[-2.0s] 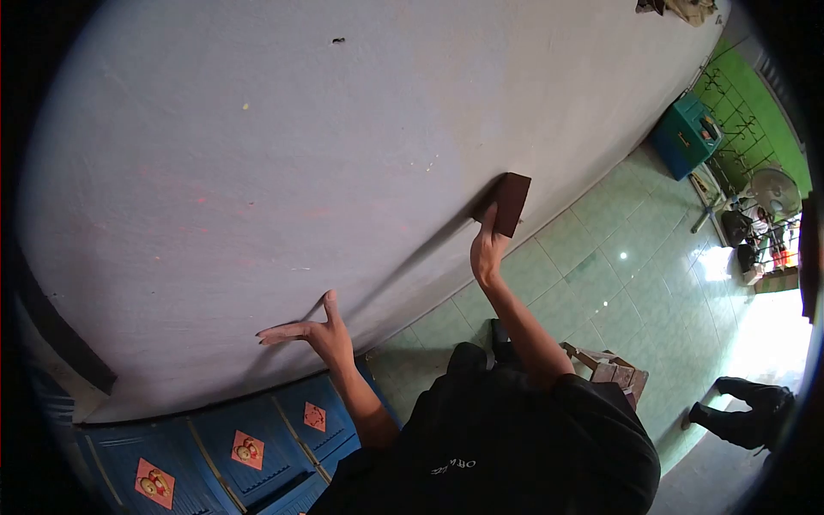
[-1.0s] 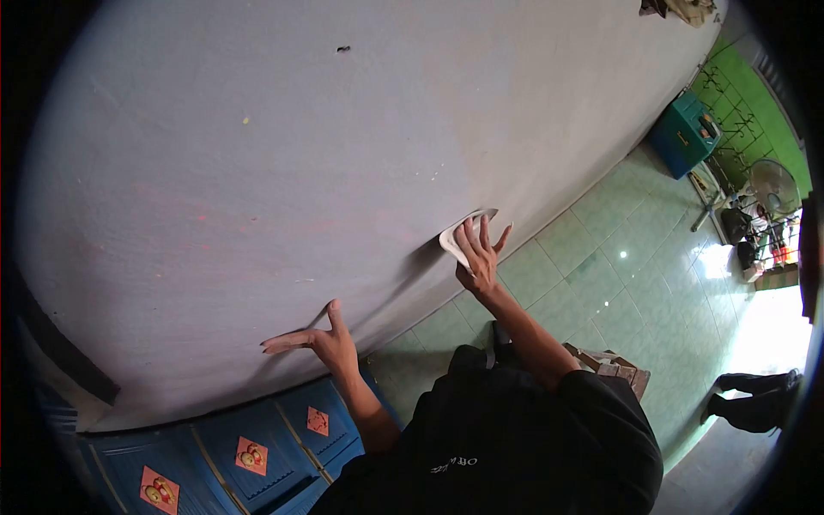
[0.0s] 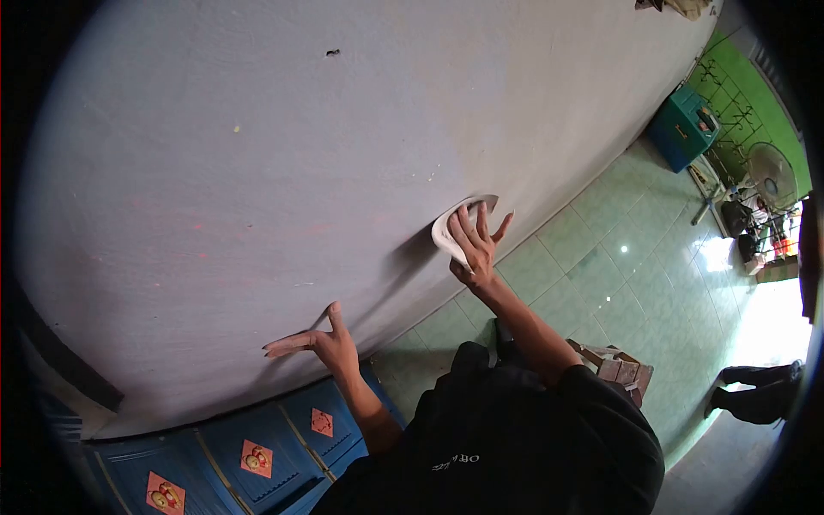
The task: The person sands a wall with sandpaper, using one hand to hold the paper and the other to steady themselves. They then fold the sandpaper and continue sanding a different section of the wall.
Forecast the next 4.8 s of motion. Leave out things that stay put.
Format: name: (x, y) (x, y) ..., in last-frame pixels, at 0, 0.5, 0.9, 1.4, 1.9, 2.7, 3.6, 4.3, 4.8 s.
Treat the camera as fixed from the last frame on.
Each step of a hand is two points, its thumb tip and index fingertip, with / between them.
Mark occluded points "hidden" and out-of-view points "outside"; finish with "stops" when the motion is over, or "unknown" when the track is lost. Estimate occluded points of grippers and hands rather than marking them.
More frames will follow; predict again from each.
brown sandpaper sheet with pale backing: (458, 224) (457, 239) (457, 231) (447, 202) (426, 160) (235, 120) (179, 109) (283, 160) (321, 147)
right hand: (451, 244)/(449, 213) (452, 256)/(455, 227) (451, 252)/(452, 221) (437, 223)/(437, 186) (409, 184)/(413, 141) (280, 193)/(212, 134) (229, 198)/(174, 113) (333, 203)/(223, 188) (359, 184)/(271, 162)

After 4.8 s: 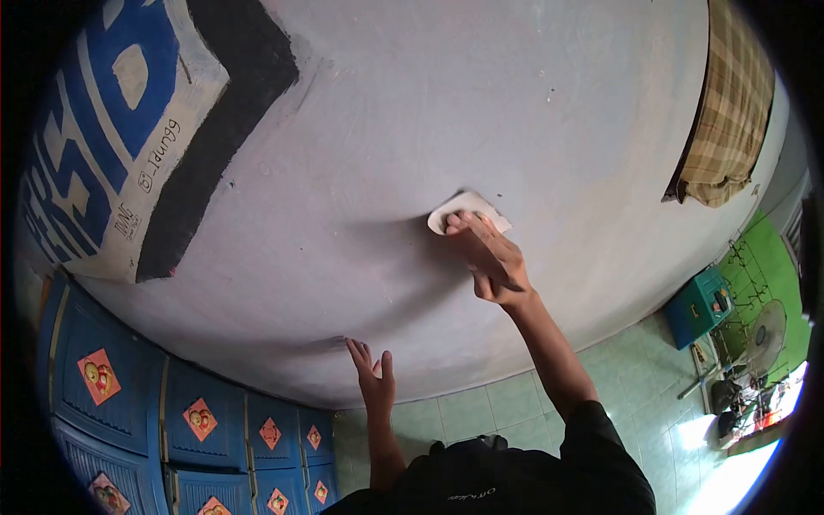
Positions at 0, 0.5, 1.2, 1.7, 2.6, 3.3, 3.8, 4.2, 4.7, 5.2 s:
brown sandpaper sheet with pale backing: (469, 230) (486, 228) (554, 125) (552, 116) outside (655, 29) (661, 56) (667, 50) hidden outside
left hand: (385, 353)/(348, 338) (392, 352)/(349, 335) (396, 353)/(351, 336) (402, 351)/(354, 335) stops
right hand: (470, 257)/(451, 224) (477, 251)/(470, 216) (535, 151)/(552, 105) (545, 157)/(548, 98) (570, 36)/outside (643, 45)/(651, 20) (649, 69)/(657, 50) (652, 69)/(664, 49) unknown

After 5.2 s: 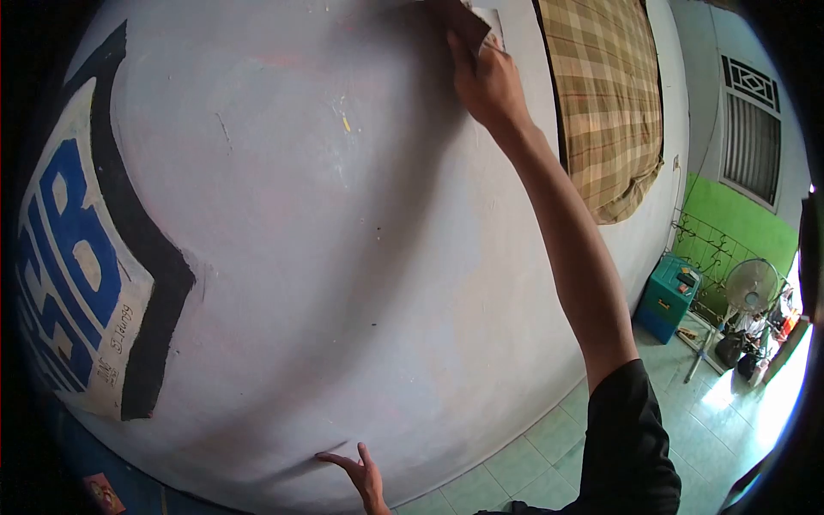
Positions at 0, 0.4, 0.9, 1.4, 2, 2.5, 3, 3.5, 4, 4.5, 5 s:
brown sandpaper sheet with pale backing: (466, 22) (457, 21) (451, 10) (448, 33) outside outside (382, 2) (357, 41) (354, 57) (359, 89) (343, 95)
right hand: (455, 33)/(463, 25) (450, 40)/(457, 20) (442, 27)/(451, 7) (439, 48)/(446, 18) outside (432, 2)/(448, 1) (357, 5)/outside (353, 63)/(352, 27) (351, 84)/(342, 46) (356, 115)/(351, 73) (344, 117)/(332, 76)

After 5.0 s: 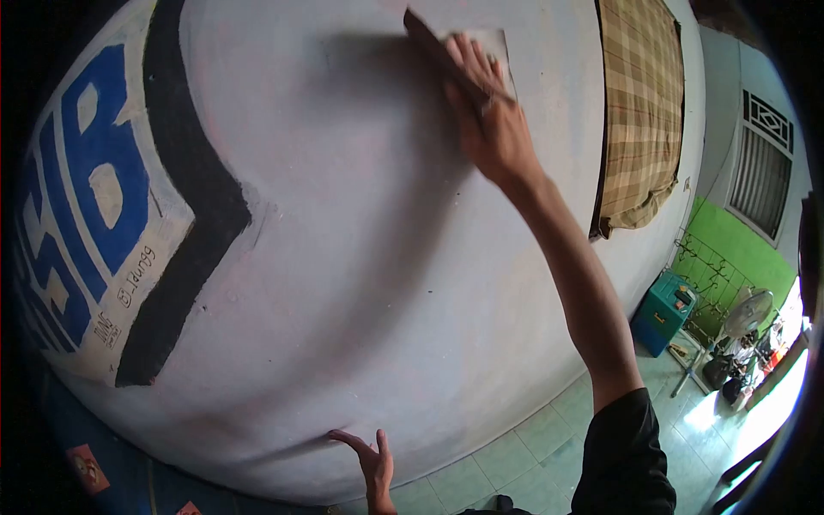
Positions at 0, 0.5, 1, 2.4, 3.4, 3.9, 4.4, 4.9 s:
brown sandpaper sheet with pale backing: (461, 61) (391, 83) (348, 87) (307, 125) (283, 202) (387, 333) (348, 329) (378, 339)
right hand: (457, 80)/(453, 40) (400, 112)/(378, 58) (362, 112)/(329, 68) (312, 160)/(284, 111) (311, 259)/(262, 193) (375, 362)/(371, 323) (340, 359)/(332, 313) (367, 358)/(364, 323)

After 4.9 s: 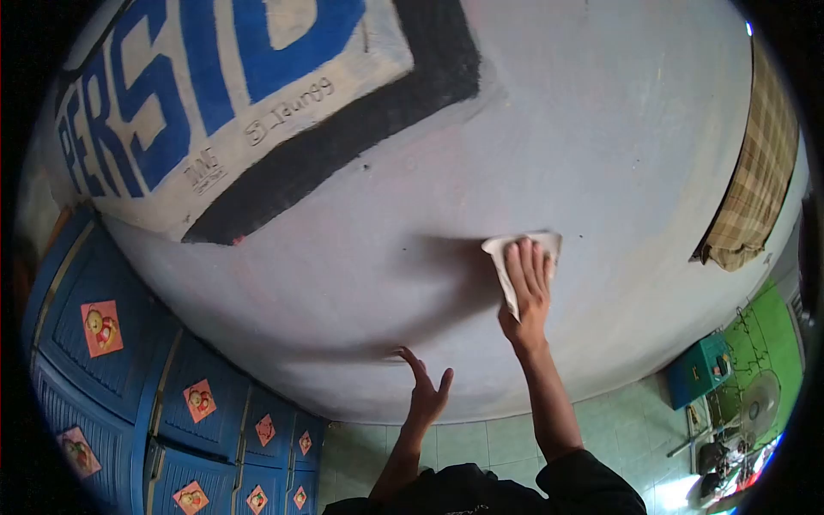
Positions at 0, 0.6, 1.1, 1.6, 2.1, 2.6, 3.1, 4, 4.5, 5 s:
brown sandpaper sheet with pale backing: (520, 264) (516, 251) (464, 231) (409, 232) (434, 315) (394, 316) (494, 137) (531, 168) (534, 184) (535, 186)
left hand: (452, 368)/(403, 347) (438, 374)/(392, 353) (372, 361)/(362, 346) (375, 333)/(361, 307) (420, 348)/(404, 331) (406, 333)/(419, 321) (532, 171)/(540, 135) (581, 179)/(545, 142) (577, 192)/(555, 155) (577, 189)/(559, 150)
right hand: (500, 279)/(513, 243) (493, 267)/(497, 231) (446, 253)/(422, 220) (407, 265)/(370, 227) (445, 345)/(434, 341) (533, 310)/(548, 286) (610, 311)/(626, 309) unknown

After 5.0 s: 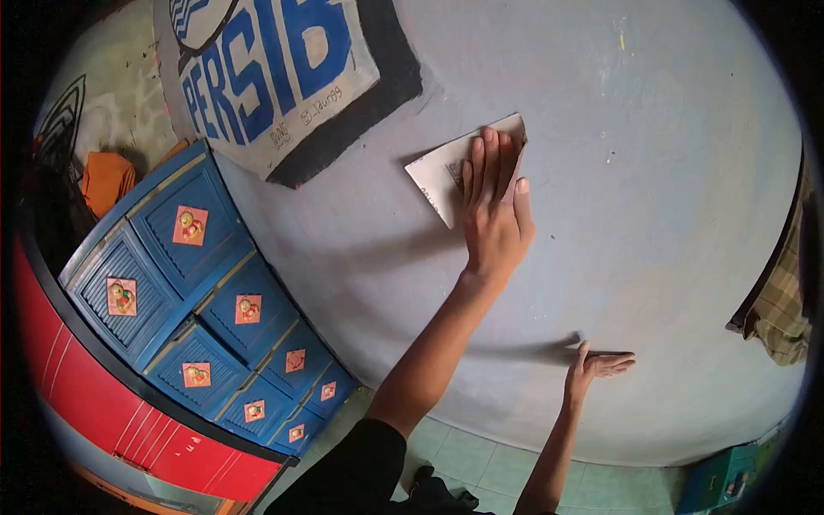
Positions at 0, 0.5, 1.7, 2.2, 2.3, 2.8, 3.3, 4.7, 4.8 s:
brown sandpaper sheet with pale backing: (470, 166) (474, 159) (430, 85) (428, 89) (438, 114) (449, 113) (432, 90) (441, 48) (444, 54)
left hand: (521, 174)/(505, 136) (527, 163)/(508, 124) (496, 81)/(465, 43) (495, 82)/(468, 44) (500, 111)/(476, 70) (511, 105)/(469, 71) (493, 65)/(438, 44) (507, 32)/outside (517, 44)/(485, 7)
right hand: (588, 340)/(631, 353) (585, 338)/(626, 345) (654, 284)/(678, 276) stops

